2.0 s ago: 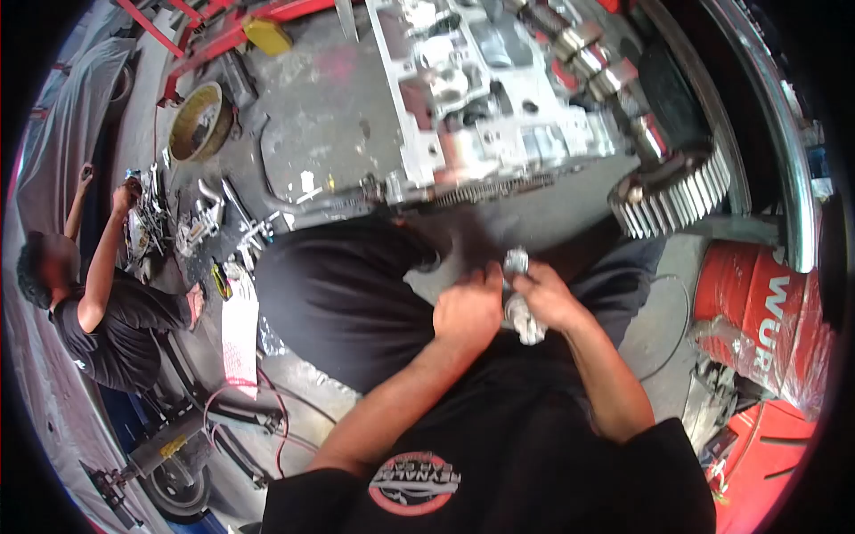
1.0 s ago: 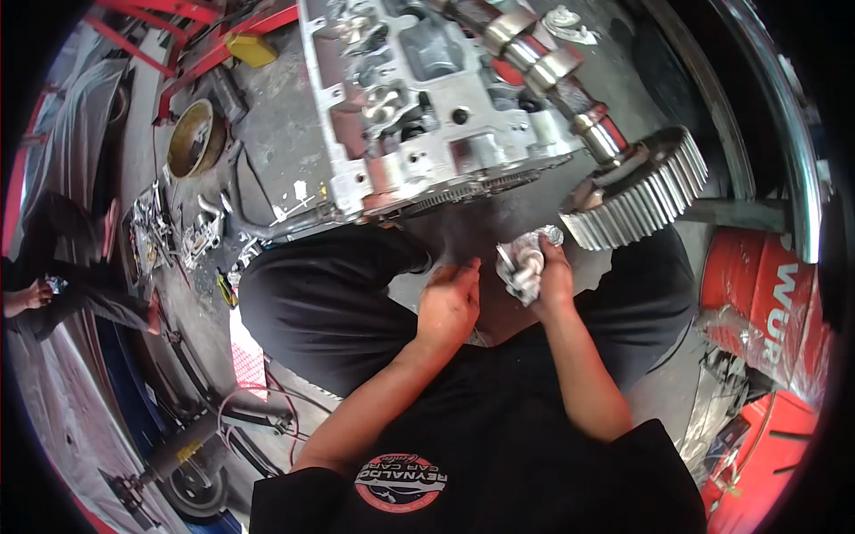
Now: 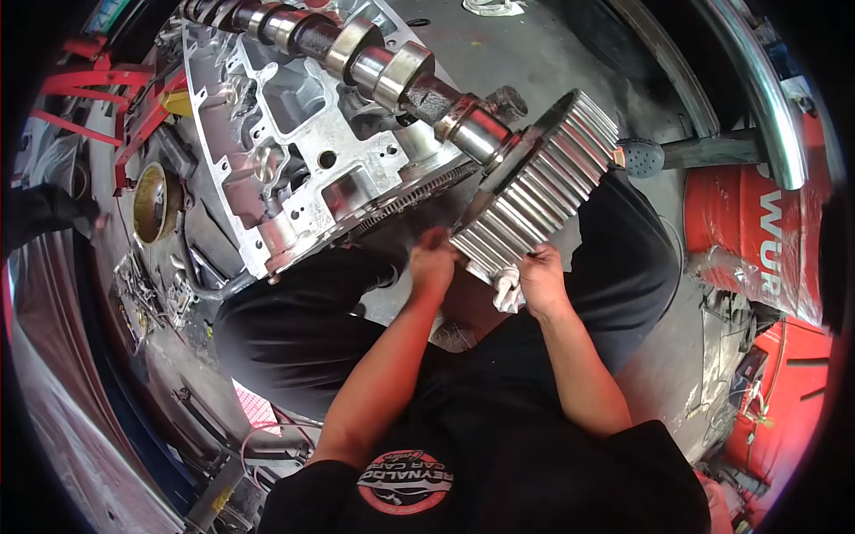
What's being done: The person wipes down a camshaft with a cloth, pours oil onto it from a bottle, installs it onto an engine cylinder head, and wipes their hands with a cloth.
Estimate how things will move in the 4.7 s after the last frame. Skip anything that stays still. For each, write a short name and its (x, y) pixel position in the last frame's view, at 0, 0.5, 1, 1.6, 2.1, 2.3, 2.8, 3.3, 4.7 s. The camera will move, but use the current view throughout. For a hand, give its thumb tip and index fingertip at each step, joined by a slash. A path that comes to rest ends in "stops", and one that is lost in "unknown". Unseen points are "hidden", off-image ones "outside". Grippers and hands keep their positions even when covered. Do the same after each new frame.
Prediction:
white cloth rag: (508, 290) (505, 313) (504, 324) (498, 317) (492, 314) (488, 296) (484, 299) hidden (377, 37)
small crumpled silver tube: (483, 253) (482, 269) (473, 295) (462, 285) (465, 278) (472, 245) (454, 234) (508, 272) (520, 242)
left hand: (453, 238)/(445, 231) (474, 262)/(473, 255) (471, 286)/(470, 279) (466, 273)/(464, 266) (464, 265)/(464, 254) (451, 271)/(436, 238) (457, 279)/(469, 244) (436, 294)/(435, 255) (427, 304)/(402, 255)
right hand: (511, 235)/(505, 245) (497, 258)/(501, 258) (492, 276)/(501, 280) (483, 265)/(493, 270) (482, 260)/(494, 264) (492, 245)/(510, 256) (478, 255)/(491, 257) (511, 240)/(518, 237) (306, 57)/outside

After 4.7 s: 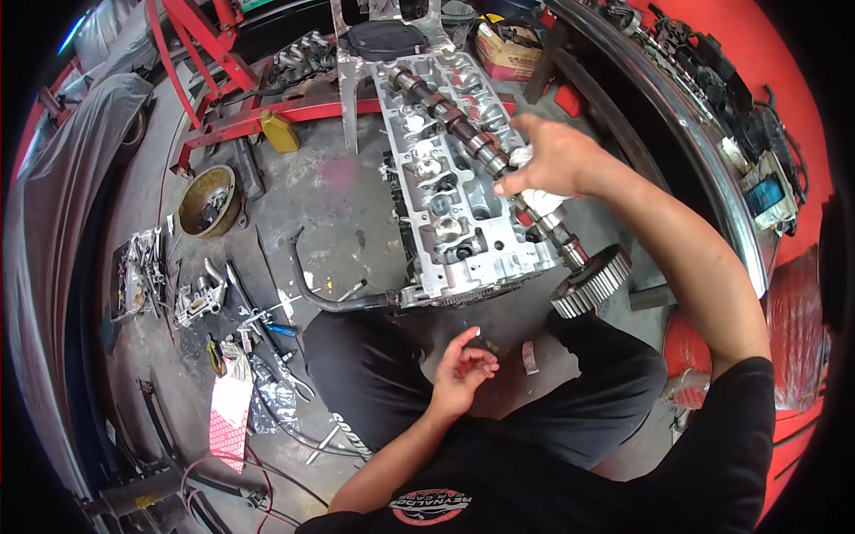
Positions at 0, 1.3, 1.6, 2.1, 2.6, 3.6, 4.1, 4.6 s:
steel camshaft with gear: (492, 155) (670, 254) (651, 280) (698, 327) (723, 368) (725, 351) stops
white cloth rag: (537, 191) (646, 318) (627, 322) (655, 358) (682, 383) (685, 374) (693, 375) (691, 378)
left hand: (487, 366)/(477, 328) (530, 355)/(525, 301) (533, 374)/(539, 335) (590, 385)/(588, 336) (625, 397)/(638, 356) (631, 352)/(656, 318) (633, 347)/(661, 321) (632, 364)/(645, 341)
right hand: (503, 184)/(522, 123) (638, 284)/(657, 235) (627, 292)/(640, 264) (667, 323)/(702, 277) (692, 354)/(745, 317) (696, 344)/(738, 302) (700, 348)/(734, 302) (699, 353)/(733, 308)

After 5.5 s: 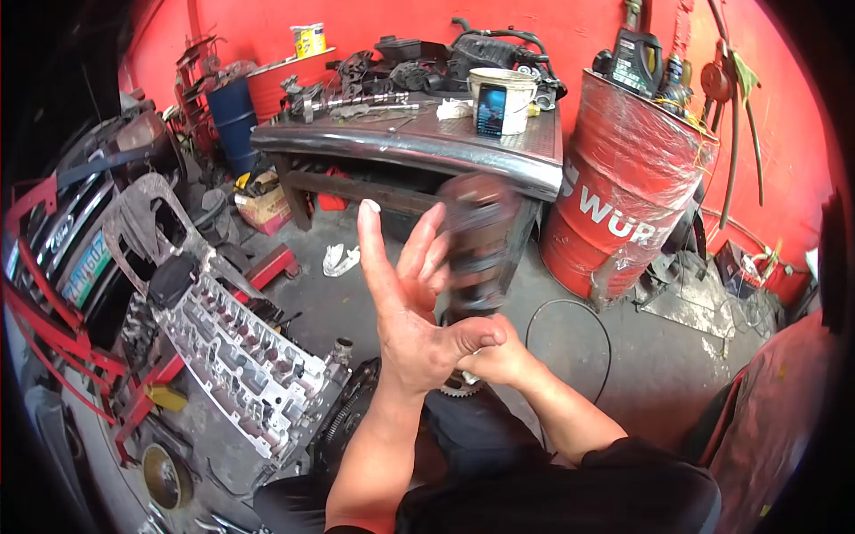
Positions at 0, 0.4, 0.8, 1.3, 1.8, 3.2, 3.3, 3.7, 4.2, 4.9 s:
steel camshaft with gear: (472, 300) (429, 310) (437, 320) (442, 322) (431, 309) (493, 312) (488, 300) (455, 233) (463, 282) (470, 296)
white cloth rag: (495, 343) (495, 343) (465, 372) (479, 366) (484, 369) (511, 383) (514, 380) (527, 346) (499, 385) (487, 386)
left hand: (502, 343)/(366, 208) (463, 288)/(432, 243) (468, 296)/(417, 240) (477, 303)/(374, 239) (475, 289)/(449, 264) (530, 292)/(465, 217) (525, 280)/(462, 210) (509, 223)/(442, 176) (507, 261)/(467, 228) (509, 277)/(483, 240)
right hand: (440, 354)/(452, 296) (467, 369)/(485, 312) (465, 387)/(447, 343) (493, 371)/(469, 351) (485, 389)/(450, 347) (495, 379)/(491, 352) (507, 382)/(499, 362) (523, 343)/(531, 295) (475, 388)/(450, 363) (479, 381)/(488, 348)

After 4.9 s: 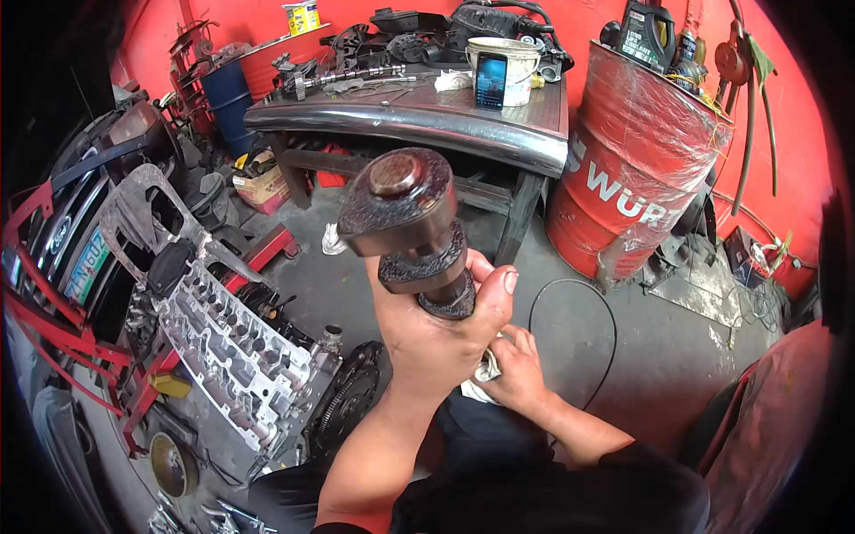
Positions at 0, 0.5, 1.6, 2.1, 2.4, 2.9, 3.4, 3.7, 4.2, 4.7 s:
steel camshaft with gear: (448, 296) (472, 295) (513, 347) (517, 351) (516, 349) (505, 340) (503, 341) (503, 345) (502, 344) (509, 357)
white cloth rag: (481, 379) (488, 410) (482, 401) (482, 403) (482, 401) (485, 395) (483, 394) (478, 398) (480, 396) (497, 415)
left hand: (495, 275)/(464, 230) (536, 276)/(391, 191) (469, 391)/(457, 349) (471, 393)/(457, 355) (476, 398)/(457, 357) (498, 411)/(460, 367) (490, 408)/(456, 367) (470, 383)/(456, 345) (484, 405)/(461, 365) (432, 401)/(401, 372)
right hand: (473, 373)/(483, 338) (479, 363)/(488, 294) (500, 373)/(496, 318) (502, 378)/(499, 325) (500, 375)/(498, 322) (493, 367)/(488, 313) (490, 365)/(498, 300) (488, 371)/(492, 309) (493, 373)/(495, 310) (515, 383)/(495, 353)

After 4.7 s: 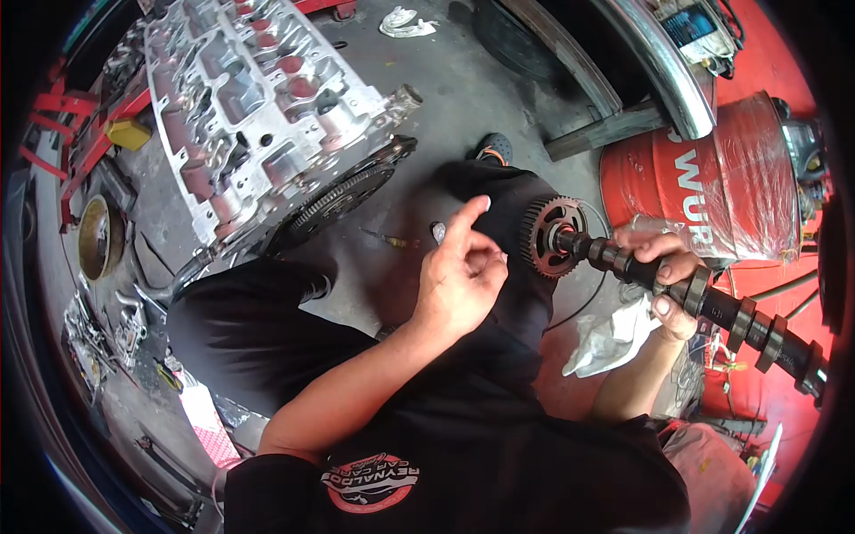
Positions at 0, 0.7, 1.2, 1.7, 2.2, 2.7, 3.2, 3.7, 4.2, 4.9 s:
steel camshaft with gear: (675, 284) (676, 254) (587, 251) (577, 259) (647, 275) (635, 271) (639, 275) (640, 274) (639, 267) (649, 250)
white cloth rag: (615, 336) (580, 257) (655, 312) (701, 352) (652, 326) (657, 326) (656, 327) (657, 327) (661, 325) (669, 317)
left hand: (498, 260)/(480, 201) (521, 245)/(496, 175) (686, 335)/(691, 161) (670, 311)/(700, 150) (554, 258)/(508, 135) (521, 295)/(518, 236) (521, 291)/(520, 237) (520, 291)/(521, 241) (528, 317)/(520, 257) (528, 285)/(526, 221)
right hand: (658, 314)/(663, 269) (660, 229)/(644, 220) (626, 283)/(632, 254) (763, 331)/(764, 306) (738, 337)/(751, 270) (755, 342)/(758, 278) (762, 338)/(760, 275) (767, 339)/(760, 271) (774, 320)/(754, 257) (782, 289)/(770, 233)

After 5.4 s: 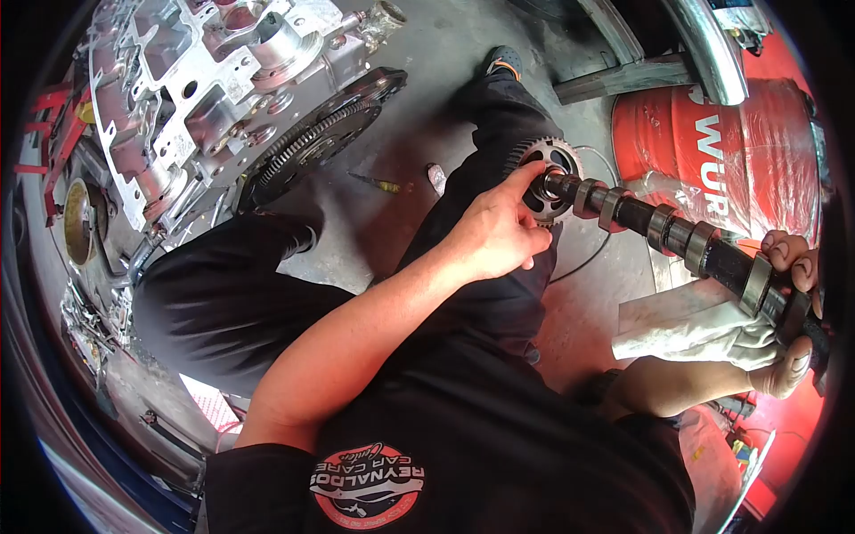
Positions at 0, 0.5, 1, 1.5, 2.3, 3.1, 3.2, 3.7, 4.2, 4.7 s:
steel camshaft with gear: (681, 238) (677, 242) (683, 264) (678, 282) (675, 277) (683, 265) (684, 262) (666, 234) (665, 223) (662, 213)
white cloth rag: (695, 327) (696, 333) (698, 333) (681, 364) (681, 353) (695, 357) (698, 355) (733, 283) (728, 239) (727, 230)
left hand: (541, 243)/(536, 171) (533, 242)/(535, 182) (531, 246)/(548, 181) (544, 261)/(552, 202) (536, 269)/(544, 206) (537, 273)/(536, 206) (537, 276)/(535, 208) (542, 283)/(539, 207) (531, 284)/(550, 223) (518, 245)/(548, 227)
right hand: (790, 382)/(816, 310) (780, 390)/(800, 349) unknown

